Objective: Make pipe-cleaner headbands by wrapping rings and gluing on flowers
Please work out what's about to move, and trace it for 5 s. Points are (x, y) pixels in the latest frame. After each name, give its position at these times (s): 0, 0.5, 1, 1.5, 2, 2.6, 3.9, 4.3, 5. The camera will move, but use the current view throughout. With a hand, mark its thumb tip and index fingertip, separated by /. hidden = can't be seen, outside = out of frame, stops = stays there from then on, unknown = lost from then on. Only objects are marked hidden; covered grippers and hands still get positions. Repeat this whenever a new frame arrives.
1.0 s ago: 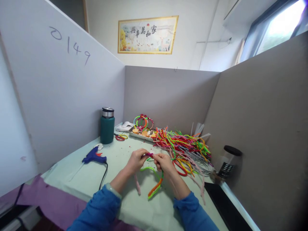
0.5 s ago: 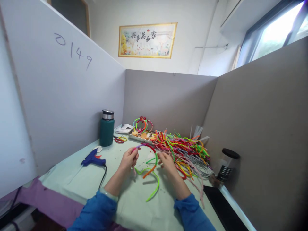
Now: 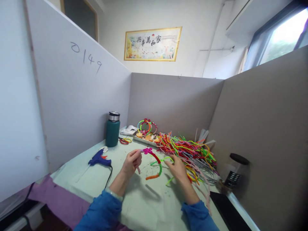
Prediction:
multicolored headband with magenta flower: (148, 151) (153, 153) (153, 158) (152, 158) (154, 159) (153, 147) (148, 144) (148, 155) (142, 139)
green pipe cleaner: (154, 163) (154, 163) (154, 163) (154, 163) (154, 163) (154, 163) (167, 157) (172, 162) (162, 169)
lime yellow-green pipe cleaner: (171, 176) (178, 159) (178, 159) (178, 159) (178, 159) (178, 159) (175, 158) (167, 166) (164, 163)
left hand: (141, 151)/(140, 155) (146, 154)/(148, 153) (147, 157)/(150, 154) (153, 160)/(153, 156) (156, 157)/(154, 161) (145, 150)/(146, 154) (141, 156)/(141, 155) (139, 164)/(140, 165) (138, 150)/(137, 151)
right hand: (167, 160)/(167, 159) (162, 157)/(159, 158) (161, 160)/(159, 160) (160, 161)/(158, 162) (161, 160)/(159, 162) (160, 159)/(160, 156) (174, 159)/(172, 161) (176, 165)/(170, 162) (171, 163)/(168, 161)

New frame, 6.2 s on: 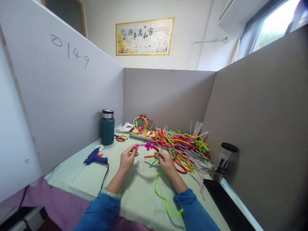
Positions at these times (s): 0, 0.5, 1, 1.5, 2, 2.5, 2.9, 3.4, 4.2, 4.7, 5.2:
multicolored headband with magenta flower: (149, 146) (148, 161) (140, 163) (136, 164) stops
green pipe cleaner: (154, 163) (158, 159) (159, 159) (155, 157) (149, 145) (147, 132) (172, 146) (175, 151) (174, 147) stops
lime yellow-green pipe cleaner: (159, 195) (160, 195) (161, 196) (161, 195) (161, 196) (162, 192) (170, 145) stops
left hand: (137, 148)/(138, 145) (138, 156)/(142, 151) (130, 158)/(135, 150) (148, 157)/(151, 155) unknown
right hand: (157, 155)/(154, 155) (160, 159)/(155, 153) (165, 160)/(162, 155) (160, 155)/(157, 156) (168, 155)/(165, 152) (172, 165)/(170, 166) (159, 149)/(158, 153) (161, 152)/(159, 156) (165, 151)/(160, 155) (160, 154)/(159, 157) (160, 154)/(159, 157)

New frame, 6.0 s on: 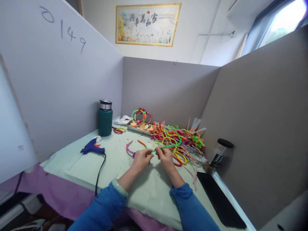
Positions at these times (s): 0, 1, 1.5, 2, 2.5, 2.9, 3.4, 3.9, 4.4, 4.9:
green pipe cleaner: (176, 144) (175, 141) (173, 143) (174, 139) (175, 145) (179, 145) (168, 138) (173, 139) (175, 139) (172, 137)
left hand: (153, 155)/(154, 153) (153, 156)/(154, 153) (155, 158)/(155, 162) (154, 151)/(152, 155) (150, 147)/(150, 149) (152, 152)/(153, 153) (152, 157)/(154, 161) (152, 156)/(154, 159) (154, 158)/(153, 156) (152, 155)/(152, 158)

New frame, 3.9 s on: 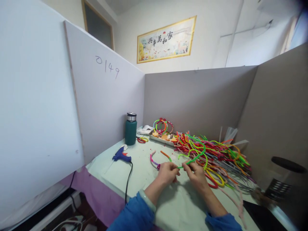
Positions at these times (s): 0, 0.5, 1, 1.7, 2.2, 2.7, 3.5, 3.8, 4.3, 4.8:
green pipe cleaner: (203, 151) (206, 152) (201, 150) (207, 156) (199, 152) (192, 146) (196, 149) (192, 148) (191, 144) (179, 137)
left hand: (178, 169)/(180, 173) (181, 172)/(180, 170) (179, 168)/(178, 171) (179, 162)/(175, 162) (178, 169)/(179, 170) (178, 170)/(179, 173) (176, 162)/(177, 160) (177, 167)/(179, 166) (178, 162)/(176, 164) (174, 158)/(172, 159)
right hand: (183, 164)/(184, 170) (185, 162)/(185, 168) (182, 163)/(183, 168) (181, 163)/(181, 168) (180, 167)/(179, 169) (182, 163)/(184, 168) (183, 162)/(184, 166) (182, 165)/(182, 168) (183, 161)/(185, 168) (205, 170)/(205, 170)

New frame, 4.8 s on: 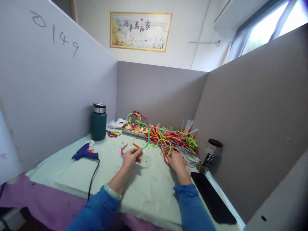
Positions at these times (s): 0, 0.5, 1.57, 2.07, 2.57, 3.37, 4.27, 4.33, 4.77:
green pipe cleaner: (148, 129) (148, 132) (79, 101) (78, 97) (146, 120) (157, 133) (155, 136) (154, 137) (157, 142)
red and yellow scissors: (112, 134) (112, 134) (108, 131) (121, 125) (152, 160) (151, 159) (151, 160) (152, 160) (166, 159)
left hand: (143, 149)/(142, 150) (144, 149)/(142, 150) (96, 137)/(96, 141) (109, 133)/(110, 136) (141, 141)/(141, 142) (144, 149)/(146, 152) (145, 150)/(147, 153) (145, 150)/(147, 152) (146, 148)/(145, 148)
right hand: (169, 155)/(169, 155) (174, 157)/(171, 156) (115, 135)/(113, 134) (125, 131)/(125, 127) (150, 164)/(147, 152) (145, 161)/(147, 155) (146, 158)/(146, 159) (146, 157)/(147, 158) (169, 156)/(169, 153)

